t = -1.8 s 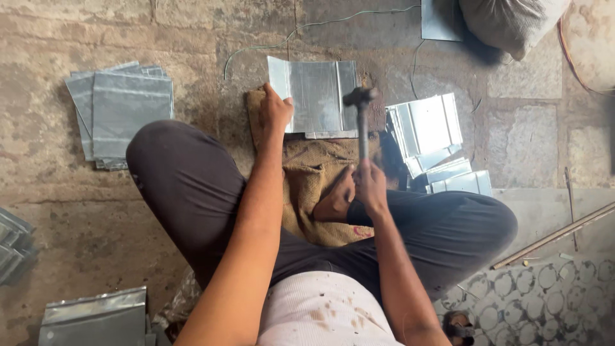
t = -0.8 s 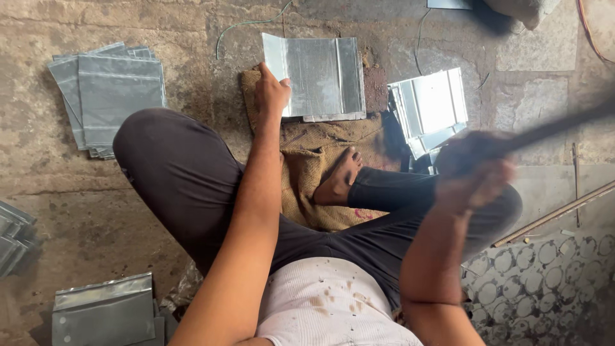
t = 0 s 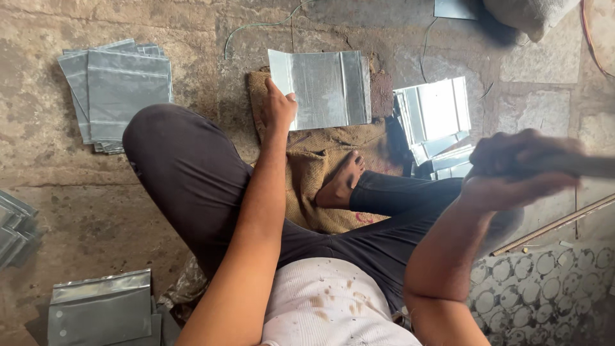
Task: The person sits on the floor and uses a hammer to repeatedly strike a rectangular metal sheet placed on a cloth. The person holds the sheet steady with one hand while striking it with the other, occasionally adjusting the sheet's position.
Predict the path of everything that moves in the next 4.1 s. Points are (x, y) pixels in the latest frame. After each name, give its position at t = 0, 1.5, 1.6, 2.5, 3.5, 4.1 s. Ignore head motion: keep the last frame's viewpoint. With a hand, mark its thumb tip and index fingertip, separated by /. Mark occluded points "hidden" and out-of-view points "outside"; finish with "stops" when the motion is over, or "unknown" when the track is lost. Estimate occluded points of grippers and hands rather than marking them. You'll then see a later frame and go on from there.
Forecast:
hammer: (586, 165) (580, 146) (562, 196) (457, 122) (408, 74) (361, 97)
right hand: (549, 177)/(524, 151) (585, 169)/(568, 171) (502, 174)/(481, 153) (416, 141)/(407, 130) (398, 127)/(387, 137) (368, 131)/(361, 141)

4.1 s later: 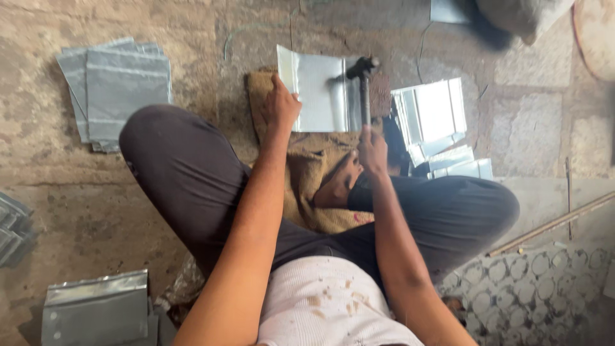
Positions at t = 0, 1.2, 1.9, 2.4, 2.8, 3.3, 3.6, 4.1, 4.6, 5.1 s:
hammer: (364, 93) (565, 152) (522, 82) (471, 72) (388, 118) (483, 138) (356, 122) (357, 119) (380, 128) (373, 131)
rectangular metal sheet with bent edges: (320, 92) (323, 95) (323, 93) (320, 90) (316, 77) (314, 71) (310, 64) (306, 64) (334, 79) (325, 78)
left hand: (296, 95)/(279, 77) (296, 96)/(279, 82) (295, 91)/(280, 77) (292, 85)/(274, 71) (289, 78)/(272, 68) (285, 75)/(264, 63) (286, 68)/(262, 54) (281, 68)/(262, 63) (304, 75)/(315, 66) (290, 90)/(277, 66)
right hand: (371, 127)/(364, 137) (525, 150)/(541, 110) (461, 131)/(438, 128) (449, 124)/(433, 126) (373, 152)/(370, 158) (429, 168)/(408, 166) (363, 157)/(354, 165) (344, 146)/(349, 142) (358, 148)/(362, 147) (357, 147)/(362, 146)

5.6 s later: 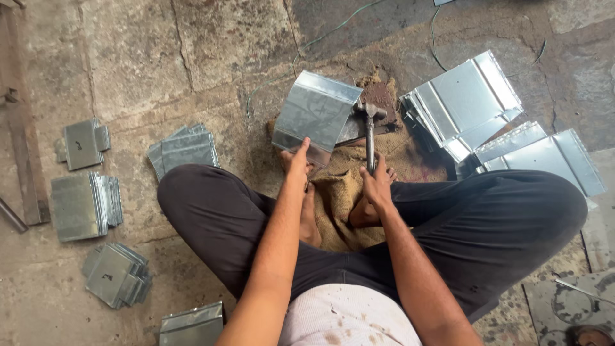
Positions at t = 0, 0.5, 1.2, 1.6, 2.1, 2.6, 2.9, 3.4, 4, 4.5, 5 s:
hammer: (370, 135) (386, 151) (372, 147) (498, 160) (398, 109) (386, 139) (454, 131) (503, 108) (520, 64) (364, 90) (367, 126)
rectangular metal sheet with bent edges: (315, 115) (311, 111) (327, 109) (328, 110) (329, 106) (328, 112) (325, 106) (330, 106) (328, 106) (332, 107) (330, 111)
left hand: (307, 139)/(295, 148) (291, 113)/(264, 121) (315, 107)/(285, 117) (317, 110)/(292, 122) (319, 108)/(290, 119) (313, 106)/(289, 120) (312, 105)/(289, 119) (318, 105)/(296, 119) (314, 105)/(293, 119) (315, 104)/(290, 116) (312, 111)/(290, 122)
right hand: (364, 163)/(376, 148) (391, 164)/(380, 173) (375, 164)/(372, 172) (445, 188)/(421, 167) (402, 152)/(395, 166) (388, 164)/(383, 178) (422, 158)/(407, 162) (444, 152)/(427, 158) (448, 139)/(432, 132) (381, 147)/(379, 155) (376, 156)/(380, 161)

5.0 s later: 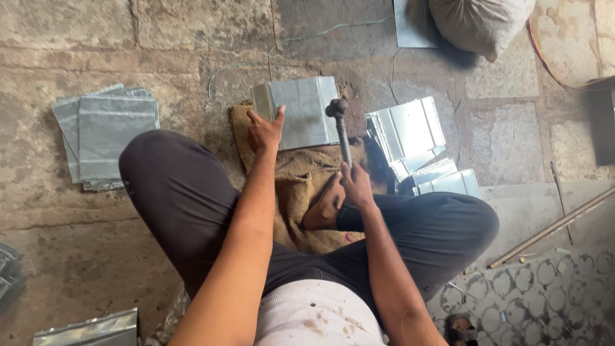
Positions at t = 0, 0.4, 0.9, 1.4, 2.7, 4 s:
hammer: (342, 135) (530, 189) (408, 86) (335, 120) (374, 96) (403, 120)
rectangular metal sheet with bent edges: (298, 113) (304, 124) (303, 125) (297, 130) (299, 103) (292, 102)
left hand: (282, 109)/(252, 115) (287, 119)/(256, 120) (288, 118)/(259, 120) (284, 123)/(251, 122) (281, 95)/(251, 102) (269, 93)/(243, 104)
right hand: (348, 163)/(347, 168) (481, 192)/(464, 168) (402, 149)/(385, 159) (351, 144)/(344, 157) (368, 143)/(360, 154) (389, 167)/(371, 176)

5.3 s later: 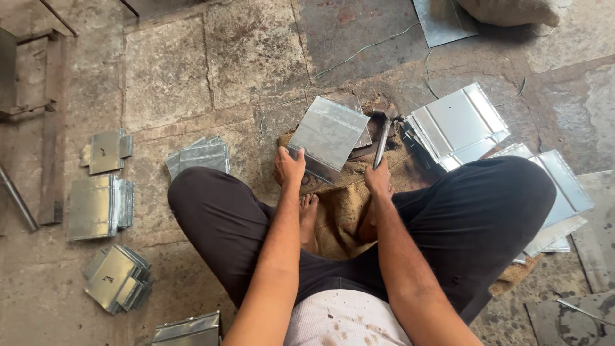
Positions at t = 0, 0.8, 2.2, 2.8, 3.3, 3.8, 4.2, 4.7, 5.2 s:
hammer: (383, 139) (374, 130) (319, 135) (326, 126) (341, 137) (358, 137) (377, 148) (372, 146) (361, 121)
rectangular metal sheet with bent edges: (327, 136) (325, 151) (333, 153) (326, 151) (327, 151) (319, 152) (301, 142) (306, 134) (318, 137)
left hand: (304, 148)/(287, 149) (310, 163)/(297, 168) (320, 165)/(320, 178) (310, 162)/(313, 176) (311, 164)/(312, 178) (300, 161)/(299, 173) (296, 159)/(297, 169) (289, 138)/(264, 133) (302, 142)/(288, 152)
right hand: (372, 165)/(381, 157) (359, 151)/(363, 156) (333, 158)/(335, 175) (339, 150)/(339, 168) (351, 155)/(352, 169) (367, 157)/(367, 170) (370, 168)/(376, 167) (362, 169)/(363, 177) (355, 164)/(363, 160)

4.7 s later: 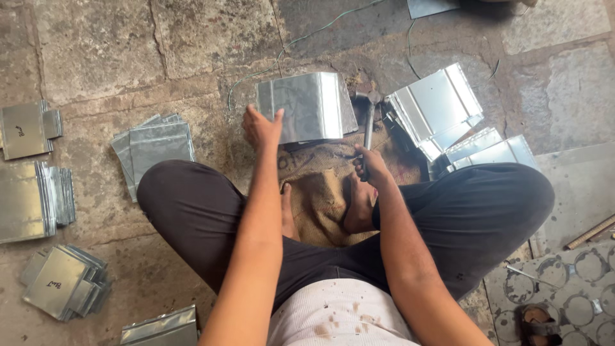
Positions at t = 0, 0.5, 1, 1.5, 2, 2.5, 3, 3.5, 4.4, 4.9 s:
hammer: (369, 123) (367, 97) (355, 134) (529, 127) (360, 137) (548, 179) (488, 88) (364, 115) (458, 35) (353, 101)
rectangular metal sheet with bent edges: (299, 108) (309, 111) (309, 112) (310, 111) (308, 113) (308, 113) (312, 117) stops
left hand: (281, 112)/(251, 106) (292, 116)/(276, 126) (293, 114)/(277, 127) (290, 115)/(273, 124) (288, 116)/(271, 124) (285, 116)/(270, 126) (288, 115)/(271, 124) (292, 116)/(275, 124) (291, 118)/(276, 129) (293, 120)/(276, 130)
right hand: (358, 147)/(358, 154) (357, 143)/(366, 139) (351, 179)/(353, 175) (433, 146)/(449, 131) (360, 190)/(362, 184) (477, 170)/(443, 150) (454, 131)/(417, 124) (376, 147)/(368, 165) (448, 111)/(424, 105) (362, 136)/(358, 153)

